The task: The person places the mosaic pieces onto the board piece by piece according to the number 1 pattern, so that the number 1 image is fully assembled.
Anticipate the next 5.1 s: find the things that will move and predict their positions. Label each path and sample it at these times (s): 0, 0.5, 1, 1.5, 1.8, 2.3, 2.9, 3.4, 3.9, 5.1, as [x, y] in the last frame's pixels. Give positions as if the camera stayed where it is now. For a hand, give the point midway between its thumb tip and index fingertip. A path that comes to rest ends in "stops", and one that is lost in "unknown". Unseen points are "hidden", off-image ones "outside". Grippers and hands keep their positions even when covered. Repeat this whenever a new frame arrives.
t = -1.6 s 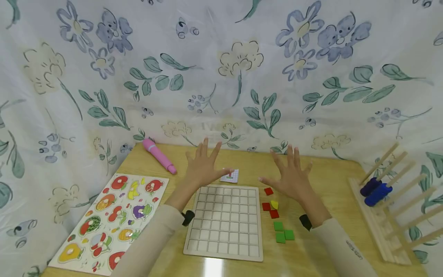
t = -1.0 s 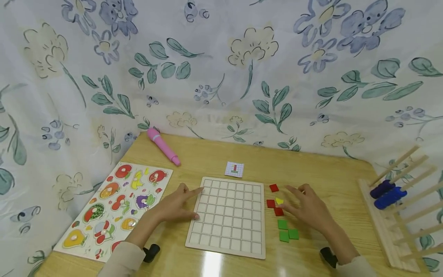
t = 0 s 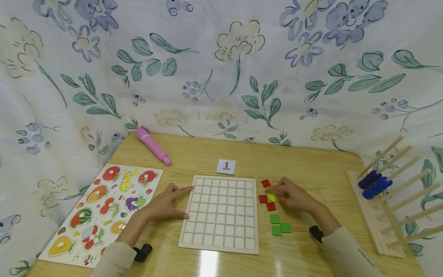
yellow mosaic tile: [271, 198] [274, 198] [273, 196] [255, 189] [246, 188] [235, 187] [221, 188] [216, 189] stops
right hand: [268, 194] [270, 197] [271, 198] [251, 191] [242, 191] [231, 189] [219, 189] [212, 191] [211, 192] [253, 183]

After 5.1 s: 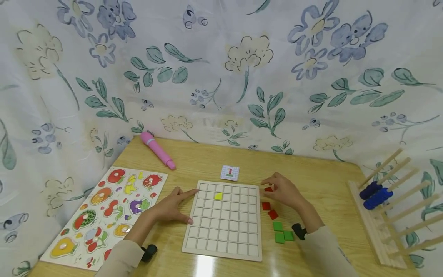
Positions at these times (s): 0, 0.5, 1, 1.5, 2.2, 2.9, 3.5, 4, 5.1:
red mosaic tile: [269, 189] [269, 190] [270, 190] [269, 190] [270, 193] [256, 191] [239, 192] [229, 194] [227, 196]
right hand: [257, 189] [264, 191] [266, 190] [265, 191] [266, 194] [252, 194] [235, 195] [224, 197] [222, 198]

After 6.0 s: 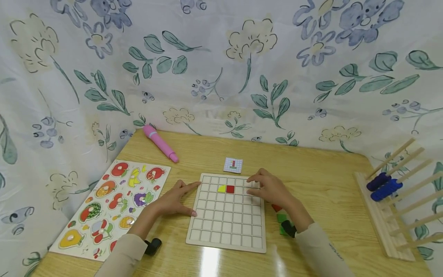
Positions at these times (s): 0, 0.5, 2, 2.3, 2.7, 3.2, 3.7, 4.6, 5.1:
red mosaic tile: hidden hidden [271, 198] [270, 197] [270, 198] [265, 195] [246, 194] [228, 197] [228, 197]
right hand: [242, 187] [253, 190] [264, 199] [265, 199] [266, 199] [259, 198] [240, 197] [223, 200] [224, 199]

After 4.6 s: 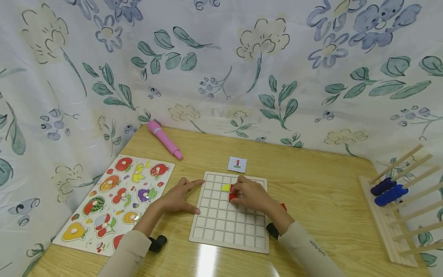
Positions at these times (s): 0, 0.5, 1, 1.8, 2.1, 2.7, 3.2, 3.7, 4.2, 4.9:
red mosaic tile: [283, 207] [283, 207] [283, 207] [284, 208] [283, 207] [284, 208] [281, 206] [268, 204] [250, 204] [239, 206]
right hand: [227, 199] [228, 198] [239, 192] [282, 205] [283, 207] [281, 208] [278, 209] [265, 207] [248, 207] [236, 208]

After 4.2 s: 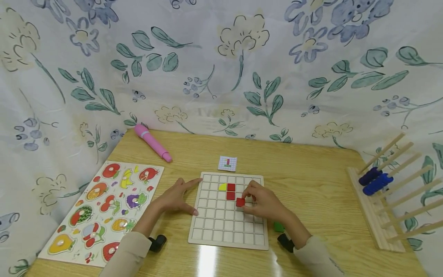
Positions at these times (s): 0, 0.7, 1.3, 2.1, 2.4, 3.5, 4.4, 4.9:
red mosaic tile: [240, 202] [229, 205] stops
right hand: [238, 205] [227, 207] [228, 206] [264, 209] [275, 211] [283, 223] [283, 224] [278, 221]

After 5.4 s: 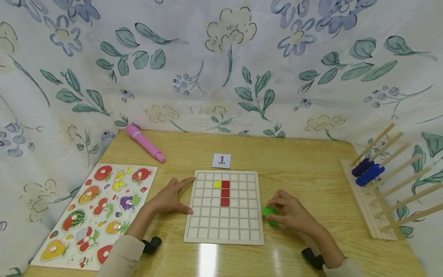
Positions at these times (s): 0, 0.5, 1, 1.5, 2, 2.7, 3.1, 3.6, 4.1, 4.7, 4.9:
green mosaic tile: [267, 211] [254, 212] [242, 213] [229, 211] [219, 209] [218, 211] stops
right hand: [261, 215] [250, 216] [237, 216] [223, 215] [214, 212] [213, 213] [211, 213] [210, 214] [220, 210] [254, 205] [259, 205]

